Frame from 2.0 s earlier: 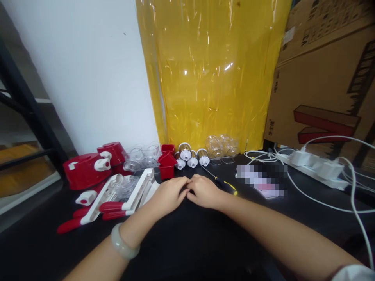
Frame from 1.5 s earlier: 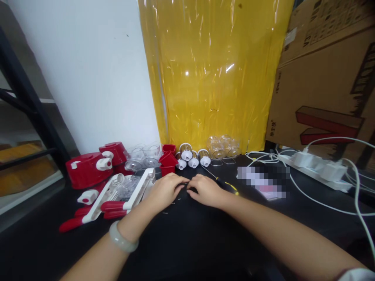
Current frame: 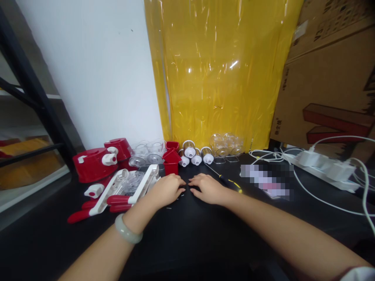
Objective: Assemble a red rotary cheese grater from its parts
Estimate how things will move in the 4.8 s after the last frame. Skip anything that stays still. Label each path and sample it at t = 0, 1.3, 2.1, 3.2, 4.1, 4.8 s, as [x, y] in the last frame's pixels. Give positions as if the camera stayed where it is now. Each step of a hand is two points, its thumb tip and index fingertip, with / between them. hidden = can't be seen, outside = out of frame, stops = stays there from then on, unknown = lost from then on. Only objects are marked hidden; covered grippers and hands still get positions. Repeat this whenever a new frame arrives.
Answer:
white crank handle with red grip: [142, 187] [140, 188] [141, 187] [139, 161] [175, 179] [185, 184]
small red locking clip: hidden hidden hidden hidden [197, 162] [190, 169]
left hand: [183, 189]/[187, 187] [154, 164]/[143, 166] [154, 172]/[145, 173] [160, 151]/[153, 152] [176, 156]/[183, 163] [188, 163]/[189, 173]
right hand: [191, 190]/[187, 186] [191, 190]/[188, 186] [191, 191]/[187, 187] [175, 191]/[174, 188] [198, 162]/[195, 161] [192, 173]/[191, 171]

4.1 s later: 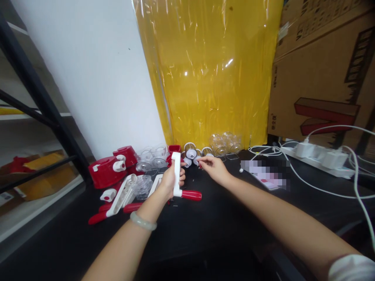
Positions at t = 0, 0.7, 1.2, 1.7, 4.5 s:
white crank handle with red grip: [177, 176] [185, 180] [186, 181] [187, 184] [188, 185]
small red locking clip: [198, 162] [192, 169] [194, 172] [194, 175] [196, 176]
left hand: [178, 158]/[185, 164] [189, 163]/[191, 172] [190, 163]/[193, 175] [190, 163]/[194, 177] [195, 167]/[196, 182]
right hand: [199, 162]/[196, 161] [194, 173]/[193, 171] [192, 178]/[193, 176] [193, 180]/[193, 177] [194, 181]/[197, 177]

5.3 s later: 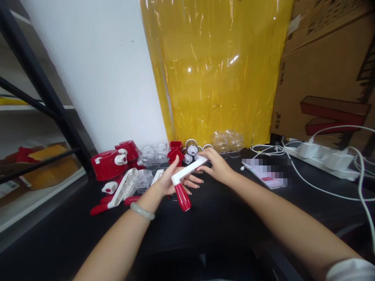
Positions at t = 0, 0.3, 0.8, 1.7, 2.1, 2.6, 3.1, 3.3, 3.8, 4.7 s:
white crank handle with red grip: [189, 169] [190, 167] [180, 157] [174, 153] [174, 153] [175, 154] [185, 160] stops
small red locking clip: [197, 163] [197, 159] [184, 150] [174, 146] [174, 146] [176, 147] [188, 154] hidden hidden [190, 154]
small metal pin: hidden hidden hidden hidden hidden [186, 167] [191, 158] stops
left hand: [180, 157]/[199, 173] [178, 156]/[199, 170] [178, 158]/[187, 158] [176, 163]/[173, 155] [176, 164]/[174, 155] [178, 165]/[175, 156] [185, 172]/[184, 162] [186, 173]/[185, 163] stops
right hand: [198, 168]/[196, 156] [201, 164]/[200, 155] [196, 169]/[195, 165] [174, 191]/[174, 191] [179, 190]/[178, 191] [187, 173]/[188, 173] [193, 159]/[193, 158] [193, 160]/[192, 159] [192, 161]/[192, 159] [190, 157]/[199, 148]

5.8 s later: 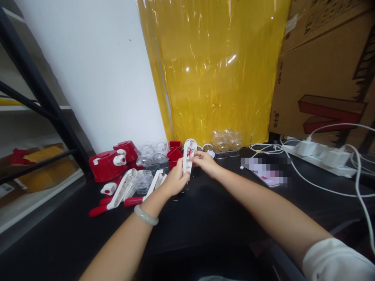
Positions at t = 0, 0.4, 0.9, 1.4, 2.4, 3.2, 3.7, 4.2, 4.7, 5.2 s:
white crank handle with red grip: [187, 159] [183, 160] [159, 152] [169, 155] [189, 160] [185, 165] stops
small red locking clip: [190, 153] [184, 153] [158, 144] hidden hidden hidden hidden hidden hidden hidden
flat white handle cover strip: hidden hidden [161, 188] [166, 182] [198, 166] [194, 161] [193, 163] hidden hidden hidden
left hand: [188, 173]/[189, 161] [187, 160]/[186, 161] [160, 146]/[159, 154] unknown
right hand: [186, 158]/[189, 158] [185, 158]/[185, 158] [168, 177]/[169, 177] [167, 169]/[167, 170] [195, 157]/[198, 153] [196, 168]/[194, 153] [195, 171]/[192, 154] [194, 171]/[190, 155] [194, 172]/[189, 157] [193, 173]/[188, 158]

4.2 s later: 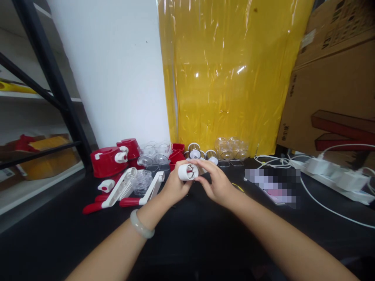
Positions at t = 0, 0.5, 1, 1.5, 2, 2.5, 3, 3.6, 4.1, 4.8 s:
white crank handle with red grip: [188, 172] [188, 172] [187, 173] [187, 173] [183, 163] [181, 164] [182, 163] [182, 163] [182, 162] [188, 162]
left hand: [193, 176]/[190, 163] [195, 177]/[192, 163] [197, 178]/[192, 164] [197, 179]/[192, 164] [190, 164]/[187, 158] [184, 158]/[182, 157] [183, 158]/[182, 157] [185, 160]/[185, 159] [185, 161]/[185, 158] [192, 169]/[186, 158]
right hand: [197, 178]/[195, 160] [196, 179]/[194, 162] [196, 179]/[192, 163] [195, 180]/[192, 165] [197, 173]/[196, 157] [196, 175]/[191, 162] [196, 175]/[192, 164] [196, 176]/[192, 169] [196, 176]/[192, 170] [195, 174]/[193, 166]

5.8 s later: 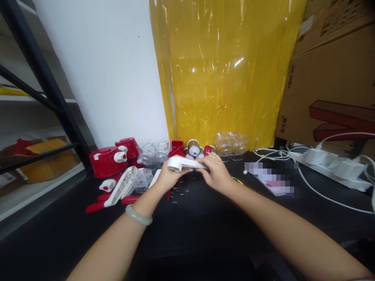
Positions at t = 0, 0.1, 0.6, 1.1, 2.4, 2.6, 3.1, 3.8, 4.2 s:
flat white handle cover strip: [190, 166] [190, 166] [189, 165] [187, 159] [192, 163] stops
left hand: [193, 170]/[188, 161] [193, 170]/[189, 161] [192, 169]/[187, 160] [186, 160]/[182, 156] [190, 169]/[193, 159] [191, 171]/[193, 162] [192, 170]/[190, 169] stops
right hand: [199, 169]/[193, 164] [199, 168]/[194, 164] [198, 168]/[194, 164] [195, 171]/[194, 155] [201, 162]/[199, 142] [201, 163]/[197, 147] [200, 164]/[199, 153] stops

